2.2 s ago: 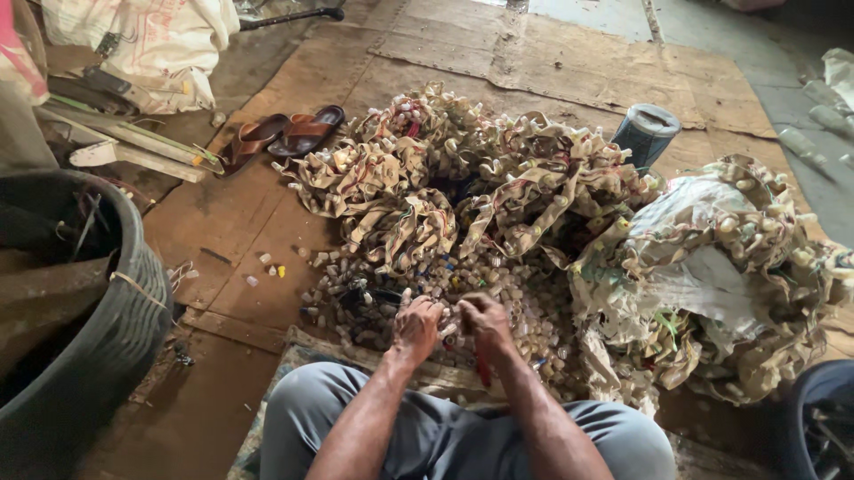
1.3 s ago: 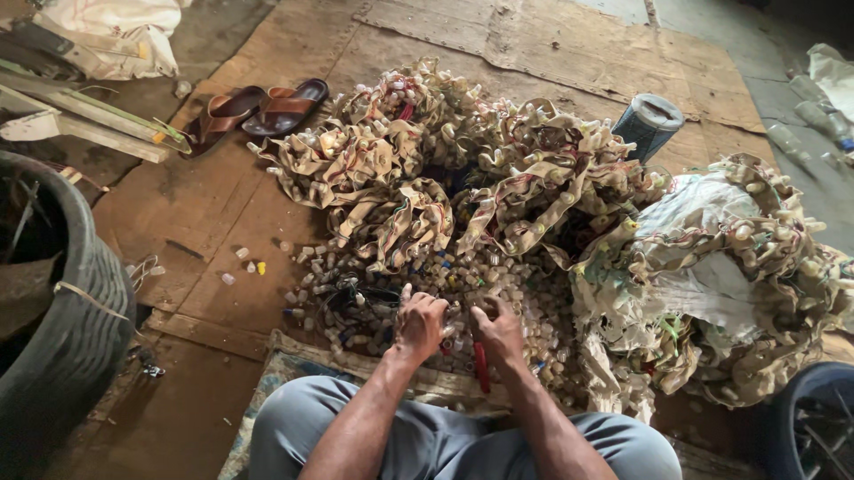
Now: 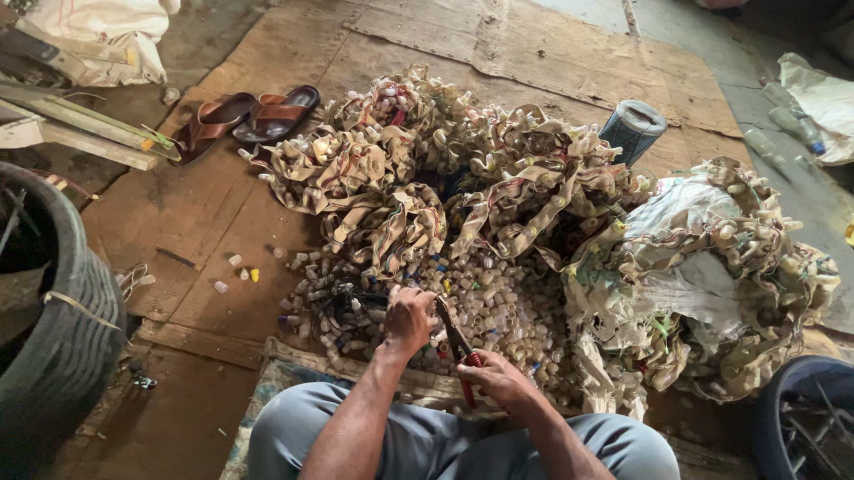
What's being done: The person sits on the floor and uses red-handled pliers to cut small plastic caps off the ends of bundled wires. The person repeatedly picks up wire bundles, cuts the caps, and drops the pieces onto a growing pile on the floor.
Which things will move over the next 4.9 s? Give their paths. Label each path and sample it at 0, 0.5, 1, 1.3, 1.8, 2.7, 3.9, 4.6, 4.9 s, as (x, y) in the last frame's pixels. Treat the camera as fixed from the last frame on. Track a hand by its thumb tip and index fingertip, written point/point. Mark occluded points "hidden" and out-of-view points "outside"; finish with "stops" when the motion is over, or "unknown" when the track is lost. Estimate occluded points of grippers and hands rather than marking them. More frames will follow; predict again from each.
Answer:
red-handled pliers: (460, 349) (459, 346) (468, 339) (481, 333) (474, 333) (527, 330) stops
black wire bundle with plastic caps: (367, 304) (368, 304) (368, 304) (365, 294) (363, 301) (368, 275) (431, 305) (414, 315) (409, 323)
left hand: (437, 318)/(433, 299) (437, 318)/(433, 301) (438, 313)/(436, 304) (413, 274)/(415, 274) (429, 301)/(422, 297) (327, 248)/(328, 248) (407, 312)/(410, 292) (407, 295)/(417, 291) (398, 304)/(407, 303)
right hand: (459, 366)/(462, 372) (456, 361)/(458, 362) (456, 345)/(462, 362) (470, 340)/(474, 355) (464, 358)/(473, 370) (437, 332)/(440, 312) (480, 286)/(466, 287) (463, 293)/(467, 281) (488, 286)/(495, 272)

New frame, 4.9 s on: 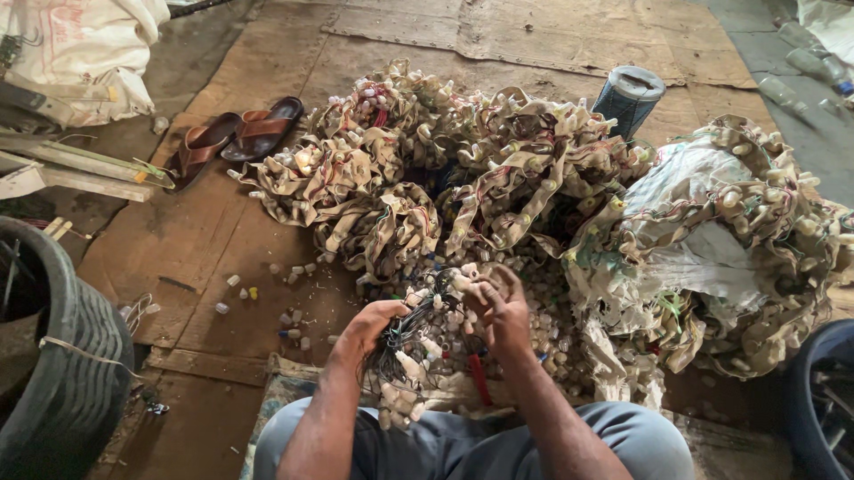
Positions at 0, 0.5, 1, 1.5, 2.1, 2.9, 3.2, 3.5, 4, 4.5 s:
red-handled pliers: (475, 357) (475, 357) (475, 357) (475, 357) (475, 357) (475, 357) (475, 357) (475, 357) (475, 357) (461, 368)
black wire bundle with plastic caps: (411, 333) (424, 339) (426, 340) (434, 334) (407, 331) (385, 331) stops
left hand: (400, 314)/(410, 311) (419, 318)/(425, 315) (430, 329)/(435, 311) (422, 334)/(424, 312) (435, 322)/(435, 292) (441, 321)/(448, 307) (428, 325)/(438, 291) (431, 325)/(434, 286) (441, 327)/(448, 305) (434, 305)/(432, 303)
right hand: (487, 289)/(495, 273) (448, 306)/(454, 308) (452, 310)/(451, 321) (482, 305)/(476, 306) (460, 315)/(450, 309) (456, 305)/(453, 301) (451, 315)/(450, 304) (451, 321)/(448, 301) (457, 307)/(458, 301) (478, 361)/(494, 344)

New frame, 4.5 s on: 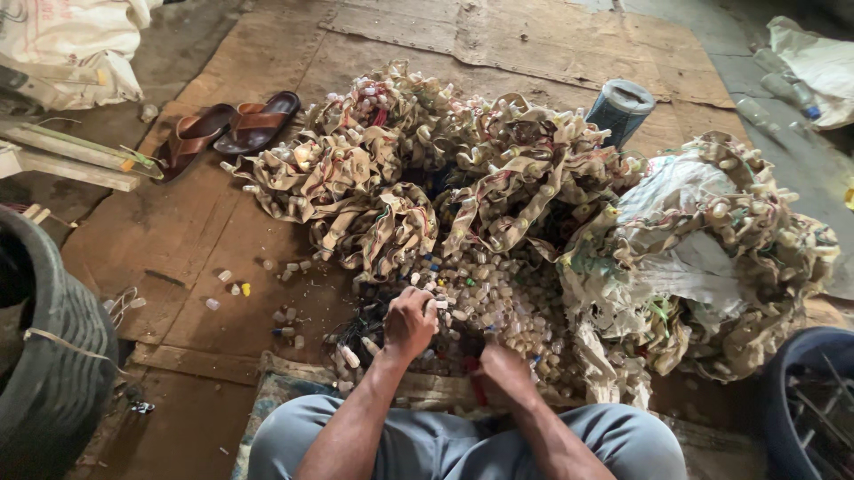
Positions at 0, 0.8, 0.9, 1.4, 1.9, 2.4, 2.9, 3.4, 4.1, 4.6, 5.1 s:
red-handled pliers: (474, 363) (457, 336) (450, 336) (450, 334) (451, 334) (450, 333) (452, 331) (480, 332) (484, 357) stops
left hand: (433, 303)/(430, 301) (412, 281)/(411, 277) (413, 282)/(412, 278) (416, 287)/(414, 283) (415, 289)/(414, 289) (417, 292)/(416, 291) (418, 291)/(418, 289) (405, 281)/(399, 268) (423, 313)/(419, 308) (442, 319)/(441, 316) (435, 313)/(437, 312)
right hand: (471, 359)/(487, 343) (457, 349)/(461, 357) (446, 352)/(452, 359) (441, 350)/(454, 354) (448, 353)/(461, 354) (453, 354)/(462, 353) (449, 345)/(446, 348) (474, 317)/(474, 336) (465, 319)/(470, 310) (459, 300)/(452, 314) (459, 311)/(454, 305)

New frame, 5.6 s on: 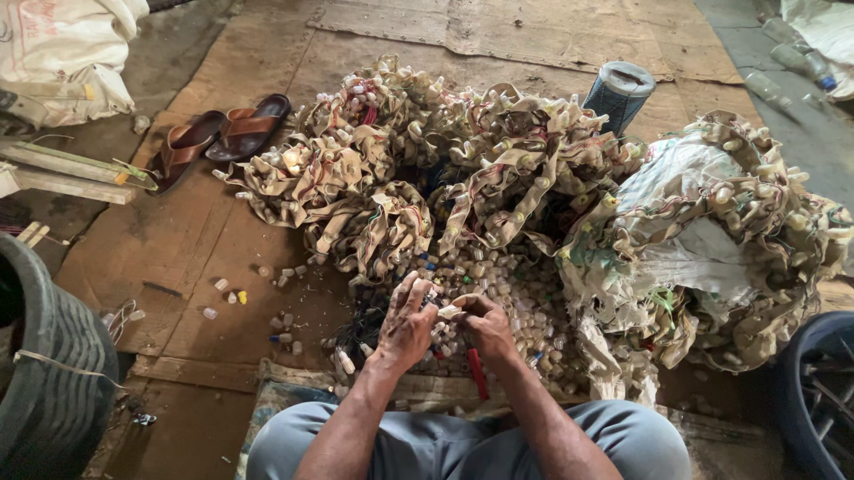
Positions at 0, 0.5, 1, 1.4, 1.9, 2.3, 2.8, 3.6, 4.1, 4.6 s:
red-handled pliers: (474, 356) (474, 356) (474, 356) (474, 356) (474, 356) (477, 356) (465, 340) (445, 346) (451, 342) (444, 341)
left hand: (427, 314)/(429, 315) (433, 316)/(429, 316) (423, 312)/(430, 308) (438, 316)/(444, 299) (444, 310)/(447, 301) (436, 305)/(436, 301) (425, 297)/(422, 292) stops
right hand: (459, 310)/(453, 303) (483, 298)/(494, 277) (449, 312)/(446, 306) (448, 310)/(445, 308) (459, 302)/(453, 310) (482, 349)/(492, 342) (463, 354)/(467, 366) (451, 359)/(454, 362) (447, 362)/(460, 355) (440, 352)/(442, 357)

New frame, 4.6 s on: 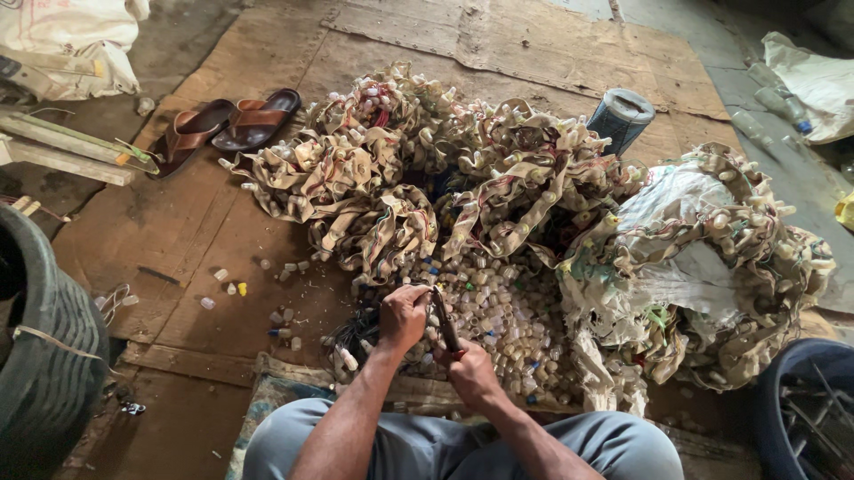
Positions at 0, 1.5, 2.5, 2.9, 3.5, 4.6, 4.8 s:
red-handled pliers: (450, 340) (452, 336) (480, 344) (488, 352) (497, 354) stops
black wire bundle with plastic caps: (374, 328) (374, 326) (386, 319) (393, 319) (416, 325) (424, 323) (405, 339)
left hand: (427, 295)/(429, 289) (424, 298)/(423, 291) (403, 333)/(410, 327) (410, 299)/(408, 298) (383, 278)/(387, 279) (425, 320)/(428, 298) (429, 327)/(434, 315)
right hand: (439, 352)/(441, 358) (449, 347)/(444, 334) (472, 347)/(475, 352) (473, 334)/(484, 330) (434, 324)/(443, 302) (482, 298)/(471, 294) (473, 306)/(470, 300)

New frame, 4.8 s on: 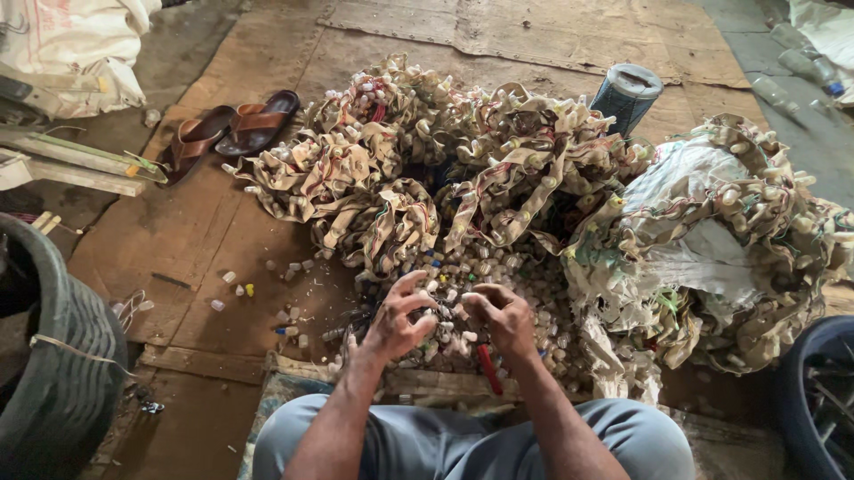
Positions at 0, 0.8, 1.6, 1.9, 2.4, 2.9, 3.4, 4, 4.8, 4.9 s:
red-handled pliers: (484, 352) (484, 352) (484, 352) (484, 352) (484, 352) (484, 352) (477, 335) (465, 300) (451, 295) (449, 295)
black wire bundle with plastic caps: (407, 333) (390, 329) (387, 327) (386, 329) (385, 329) (380, 325) (389, 327) (387, 321) (376, 323) (376, 322)
left hand: (431, 321)/(434, 309) (440, 312)/(446, 299) (441, 309)/(445, 300) (437, 311)/(445, 284) (446, 314)/(443, 304) (440, 298)/(439, 294) (421, 285)/(420, 281) (417, 272)/(415, 274) (423, 277)/(423, 277) (424, 277)/(423, 276)
right hand: (474, 298)/(472, 292) (468, 293)/(462, 291) (476, 300)/(477, 284) (459, 309)/(455, 303) (457, 305)/(454, 304) (468, 304)/(470, 305) (481, 354)/(490, 360) (456, 344)/(462, 348) (452, 338)/(455, 330) (446, 335)/(450, 336)

